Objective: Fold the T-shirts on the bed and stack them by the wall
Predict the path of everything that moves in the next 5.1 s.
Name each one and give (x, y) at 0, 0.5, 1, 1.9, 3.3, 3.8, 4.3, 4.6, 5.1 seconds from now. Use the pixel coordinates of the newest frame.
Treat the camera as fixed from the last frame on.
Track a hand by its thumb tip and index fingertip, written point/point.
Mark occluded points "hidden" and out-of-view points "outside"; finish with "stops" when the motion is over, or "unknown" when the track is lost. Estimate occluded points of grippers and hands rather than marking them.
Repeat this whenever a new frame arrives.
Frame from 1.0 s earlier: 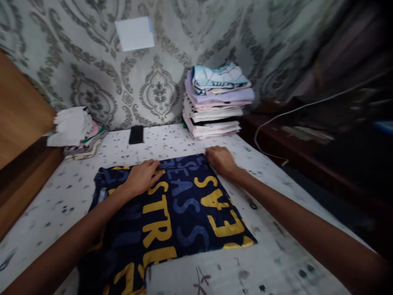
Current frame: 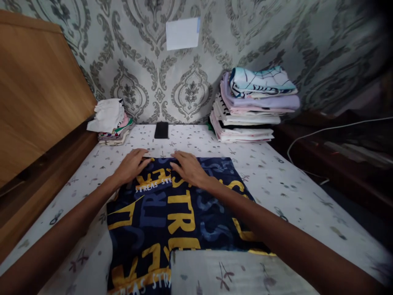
navy T-shirt with yellow lettering: (181, 203) (182, 201) (182, 205) (185, 189) (181, 186) (184, 186) (185, 185) (181, 184) (182, 184)
left hand: (148, 161)/(148, 154) (154, 179)/(155, 168) (109, 260)/(129, 259) (135, 193)/(130, 191) (157, 187)/(155, 173) (157, 188)/(156, 174) (160, 183)/(158, 168) (158, 175)/(150, 161) (158, 175)/(148, 161)
right hand: (173, 164)/(172, 158) (211, 175)/(209, 164) (267, 258)/(249, 238) (248, 192)/(245, 185) (236, 165)/(235, 166) (233, 161)/(233, 165) (216, 160)/(216, 154) (205, 168)/(205, 159) (205, 168)/(205, 159)

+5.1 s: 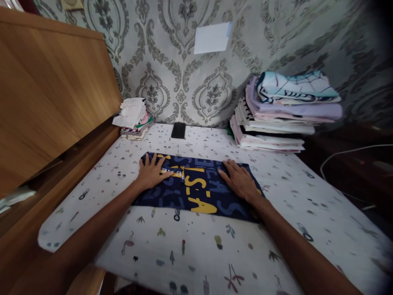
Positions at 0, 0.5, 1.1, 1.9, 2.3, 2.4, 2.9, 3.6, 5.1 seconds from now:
left hand: (172, 171)/(164, 158) (143, 169)/(137, 173) (148, 167)/(142, 170) (179, 183)/(183, 172) (194, 166)/(196, 162) (195, 170)/(199, 165) (198, 200)/(203, 192) (195, 202)/(199, 187) (241, 166)/(245, 162)
right hand: (220, 171)/(221, 162) (219, 170)/(221, 162) (220, 170)/(222, 162) (224, 168)/(222, 161) (201, 210)/(193, 196) (218, 206)/(207, 193) (260, 207)/(260, 206) (261, 203)/(260, 189) (276, 213)/(281, 217)

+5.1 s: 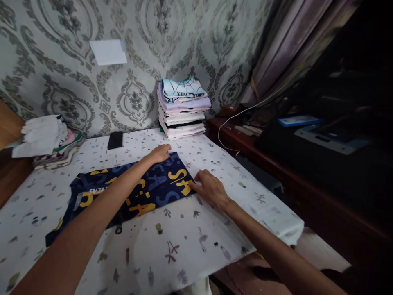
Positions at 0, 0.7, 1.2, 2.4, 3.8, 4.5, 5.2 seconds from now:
navy T-shirt with yellow lettering: (132, 190) (108, 195) (106, 196) (114, 193) (114, 194) (84, 201) (87, 199)
left hand: (168, 156)/(171, 151) (129, 152)/(132, 148) (115, 162)/(116, 162) (128, 160)/(128, 158) (130, 185)/(130, 173) (77, 178)/(76, 181) (77, 175)/(78, 178)
right hand: (191, 182)/(195, 183) (143, 180)/(146, 183) (115, 204)/(114, 206) (123, 197)/(123, 204) (137, 178)/(141, 175) (61, 203)/(67, 189) (42, 250)/(49, 224)

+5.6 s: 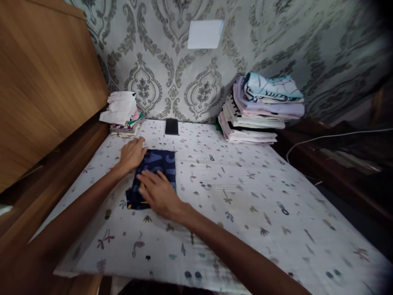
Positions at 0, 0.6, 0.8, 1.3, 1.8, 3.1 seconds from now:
navy T-shirt with yellow lettering: (155, 175) (155, 178) (157, 177) (156, 178) (160, 176) (269, 80)
left hand: (148, 148)/(147, 144) (169, 187)/(169, 172) (166, 204)/(169, 181) (143, 189)/(139, 181) (141, 197)/(135, 196) (257, 59)/(252, 60)
right hand: (141, 186)/(138, 175) (155, 163)/(154, 155) (155, 164)/(154, 156) (151, 158)/(150, 150) (164, 157)/(167, 153) (311, 69)/(307, 67)

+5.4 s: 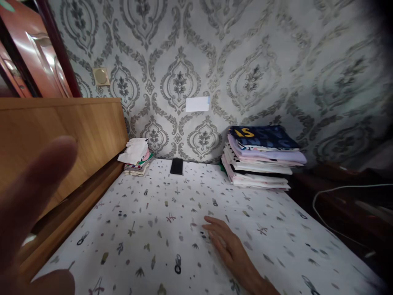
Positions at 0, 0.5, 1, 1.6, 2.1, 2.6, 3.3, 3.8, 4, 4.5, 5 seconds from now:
white T-shirt with small black logo: (134, 152) (136, 147) (134, 148) (172, 216) (187, 223) (244, 279) outside (200, 274) (214, 287) (204, 227) (163, 260)

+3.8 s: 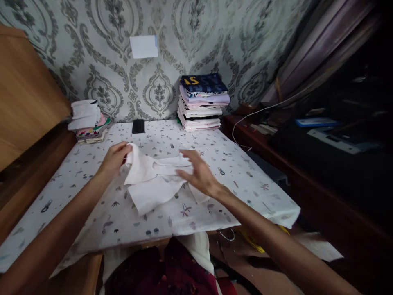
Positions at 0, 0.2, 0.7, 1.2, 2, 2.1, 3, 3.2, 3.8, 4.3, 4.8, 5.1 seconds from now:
white T-shirt with small black logo: (158, 179) (162, 176) hidden (104, 157) (155, 173) (154, 173) (149, 162) (148, 159) (147, 161) (147, 173) (146, 181) (144, 180)
left hand: (136, 149)/(131, 152) (158, 147)/(156, 141) (91, 140)/(89, 136) unknown
right hand: (178, 170)/(178, 152) (151, 150)/(150, 143) (166, 63)/(169, 88) (172, 158)/(170, 137) (194, 162)/(192, 163) (190, 154)/(186, 149) (173, 130)/(171, 128) (169, 148)/(168, 148) (188, 173)/(186, 179) (190, 194)/(190, 203) (198, 217)/(199, 224) (173, 162)/(171, 168)

